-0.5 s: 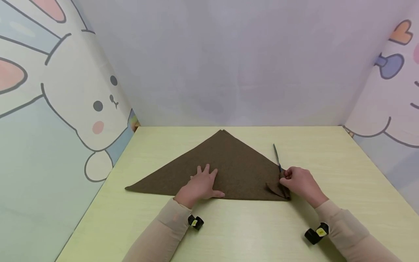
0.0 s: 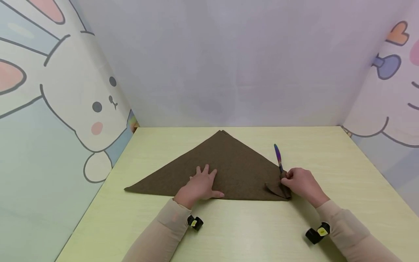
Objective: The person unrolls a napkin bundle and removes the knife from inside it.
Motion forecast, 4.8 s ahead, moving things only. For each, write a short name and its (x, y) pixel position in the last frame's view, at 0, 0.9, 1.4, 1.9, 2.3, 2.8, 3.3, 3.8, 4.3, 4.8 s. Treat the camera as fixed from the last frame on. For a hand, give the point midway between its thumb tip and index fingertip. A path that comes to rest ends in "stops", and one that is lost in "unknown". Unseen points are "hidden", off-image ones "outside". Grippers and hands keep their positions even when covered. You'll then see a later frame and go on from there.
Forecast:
right hand: (288, 183) (290, 183) (291, 184) (281, 185) (272, 190) (266, 192) (268, 188) (273, 183) (283, 179) (300, 177)

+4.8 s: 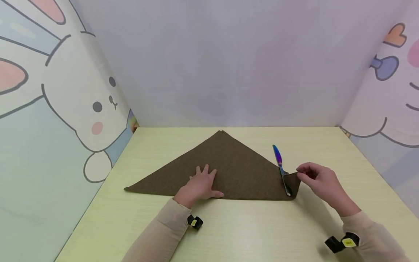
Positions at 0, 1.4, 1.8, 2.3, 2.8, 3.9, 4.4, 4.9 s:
right hand: (300, 175) (321, 190) (322, 195) (321, 194) (293, 183) (288, 182) stops

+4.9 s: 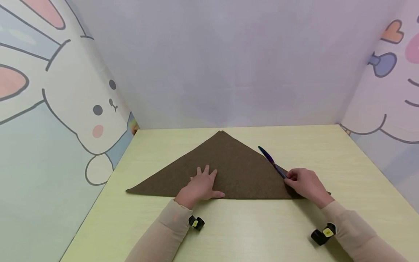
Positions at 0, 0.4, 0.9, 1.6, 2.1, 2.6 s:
iridescent table knife: (277, 168) (278, 168) (282, 157) (302, 148) (305, 154) (303, 155)
right hand: (288, 182) (288, 180) (292, 170) (311, 160) (314, 163) (311, 166)

